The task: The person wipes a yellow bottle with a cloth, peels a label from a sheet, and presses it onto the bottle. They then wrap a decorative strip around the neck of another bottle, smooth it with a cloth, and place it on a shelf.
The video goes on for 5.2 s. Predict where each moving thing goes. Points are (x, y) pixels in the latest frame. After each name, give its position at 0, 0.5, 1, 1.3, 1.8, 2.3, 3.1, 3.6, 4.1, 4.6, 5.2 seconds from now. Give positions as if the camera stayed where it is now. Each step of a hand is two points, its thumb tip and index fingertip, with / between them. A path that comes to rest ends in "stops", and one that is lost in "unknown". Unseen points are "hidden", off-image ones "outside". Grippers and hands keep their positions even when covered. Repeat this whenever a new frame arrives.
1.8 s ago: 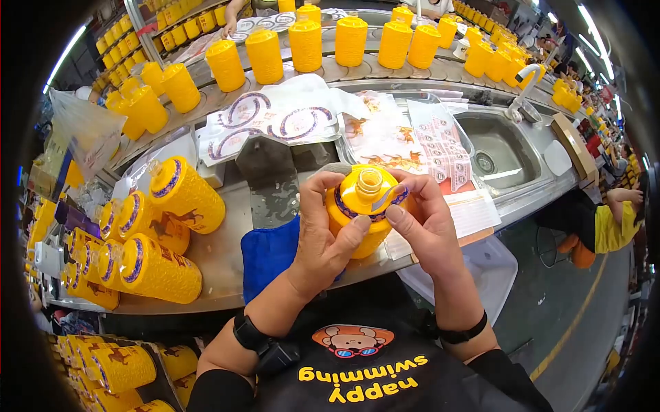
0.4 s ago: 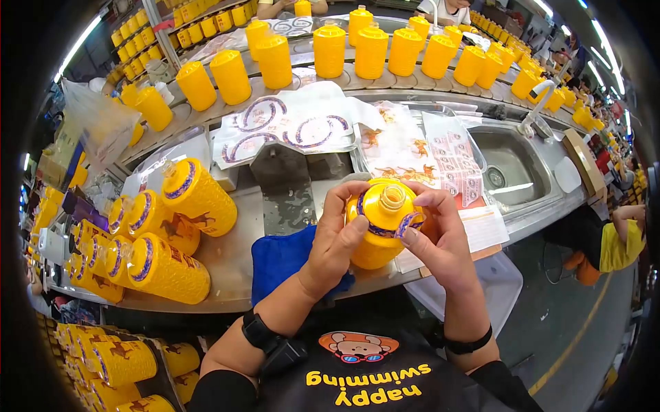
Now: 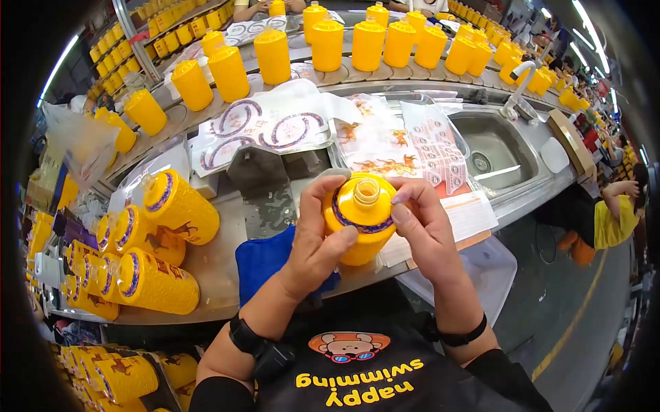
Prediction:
yellow embossed bottle: (361, 219) (361, 220) (351, 225) (347, 228) (364, 221) (367, 218) (366, 216) (360, 212) stops
left hand: (352, 232)/(340, 178) (357, 232)/(344, 182) (330, 215)/(336, 177) (320, 211)/(336, 181) (352, 213)/(354, 173) (364, 225)/(355, 172) (360, 219)/(350, 169) (357, 216)/(345, 167) (357, 216)/(345, 167) (363, 218)/(345, 165) (353, 211)/(344, 165)
right hand: (393, 212)/(395, 196) (384, 223)/(386, 183) (384, 235)/(388, 192) (367, 243)/(372, 190) (389, 234)/(402, 204) (405, 196)/(389, 177) (401, 208)/(388, 178) (419, 199)/(419, 164) (401, 207)/(393, 193) (406, 208)/(396, 173) (380, 216)/(388, 175)

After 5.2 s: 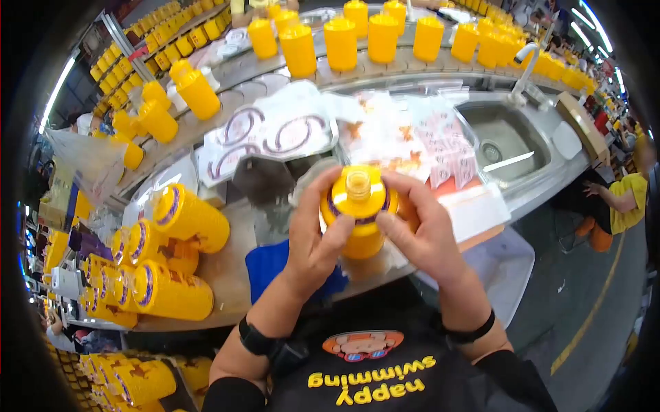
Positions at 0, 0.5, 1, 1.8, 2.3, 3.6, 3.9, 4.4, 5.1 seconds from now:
purple decorative strip: (362, 219) (361, 220) (360, 221) (359, 221) (361, 220) (361, 221) (383, 203) (360, 225) (359, 216)
small gray cloth: (311, 178) (311, 178) (311, 178) (311, 178) (311, 178) (318, 248) (358, 232) (354, 163) (305, 248)
left hand: (350, 217)/(340, 170) (347, 216)/(341, 171) (342, 212)/(339, 171) (321, 194)/(343, 174) (328, 200)/(338, 174) (346, 260)/(349, 242) (387, 255)/(400, 227) (349, 142)/(358, 145) (337, 253)/(350, 233)
right hand: (379, 219)/(386, 176) (378, 218)/(383, 177) (373, 220)/(381, 180) (370, 228)/(380, 171) (363, 242)/(380, 169) (362, 246)/(382, 172) (365, 239)/(384, 173) (365, 243)/(385, 171) (360, 236)/(380, 171)

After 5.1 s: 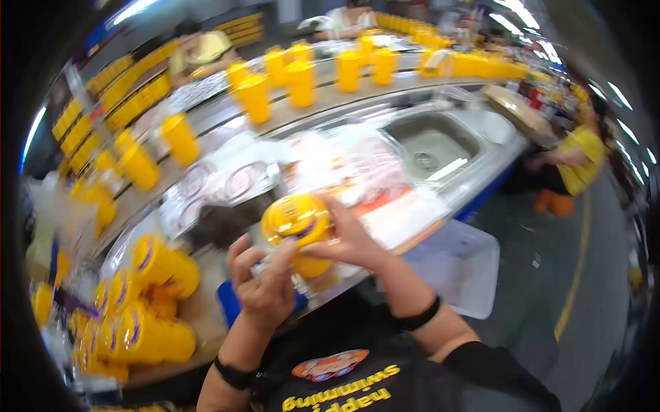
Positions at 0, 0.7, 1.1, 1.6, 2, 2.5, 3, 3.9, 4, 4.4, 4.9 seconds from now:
yellow embossed bottle: (300, 232) (320, 247) (318, 234) (317, 235) (315, 235) (310, 233) (300, 230) (304, 246) (303, 246) (302, 239) (302, 221)
purple decorative strip: (301, 234) (304, 228) (305, 225) (306, 226) (306, 227) (305, 226) (299, 238) (306, 224) (306, 222) (314, 221) (306, 231)
small gray cloth: (262, 268) hidden hidden hidden (251, 233) (266, 199) (286, 257) (278, 254) (277, 254) (273, 253) (317, 228)
left hand: (285, 263)/(291, 244) (340, 199)/(327, 191) (251, 185)/(265, 186) (256, 255)/(253, 233) (253, 245)/(252, 223) (255, 194)/(271, 188) (299, 265)/(305, 240) (264, 234)/(258, 227) (268, 245)/(260, 234) (293, 265)/(284, 254) (321, 246)/(322, 222)

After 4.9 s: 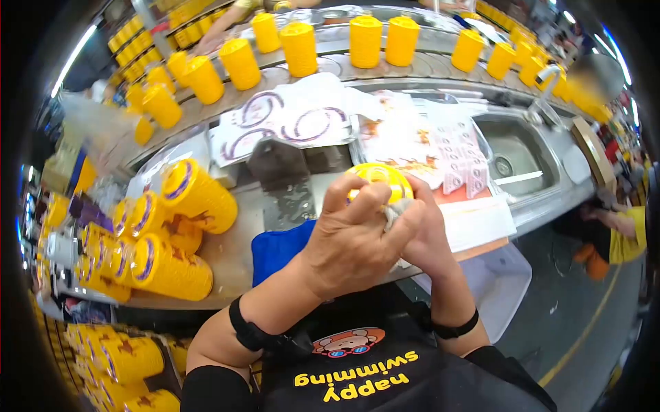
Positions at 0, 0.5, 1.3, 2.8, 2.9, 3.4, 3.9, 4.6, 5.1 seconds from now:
yellow embossed bottle: (379, 196) (371, 210) (280, 239) (275, 211) (274, 212) (277, 213) stops
purple decorative strip: (383, 210) (371, 218) (267, 171) (262, 157) (263, 157) (270, 162) (273, 172) (272, 170) (273, 162)
small gray cloth: (397, 212) (377, 163) hidden (241, 236) (241, 236) (241, 236) (241, 236) (241, 236) hidden
horse decal label: (386, 104) (386, 104) (386, 104) (386, 104) (386, 104) (386, 104) (397, 104) (397, 95) (399, 111)
left hand: (399, 237)/(413, 212) (371, 161)/(374, 155) (255, 214)/(274, 193) (289, 271)/(243, 209) (292, 272)/(246, 209) (295, 272)/(250, 210) (294, 283)/(259, 205) (291, 269)/(257, 206) (293, 272)/(248, 207)
right hand: (376, 229)/(397, 172) (370, 240)/(392, 177) (289, 234)/(296, 196) (305, 212)/(302, 190) (338, 201)/(330, 180) (405, 108)/(394, 108) (393, 99)/(396, 90) (406, 98)/(411, 92) (405, 112)/(412, 112)

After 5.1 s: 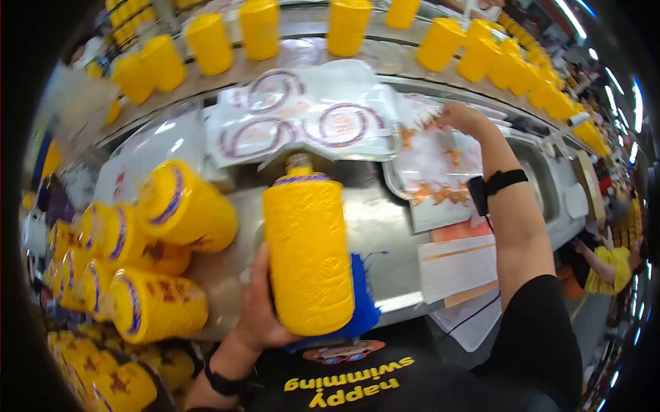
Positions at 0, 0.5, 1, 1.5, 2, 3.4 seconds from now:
horse decal label: (433, 123) (376, 220) (310, 246) stops
left hand: (321, 319)/(269, 243) (311, 328)/(267, 238) (300, 246)/(272, 192) (285, 234)/(270, 183) (289, 219)/(278, 174) (294, 233)/(278, 177)
right hand: (437, 124)/(444, 124) (412, 184)/(420, 178) (338, 222)/(343, 203) (332, 240)/(347, 212) (330, 240)/(345, 210) (333, 247)/(348, 208)

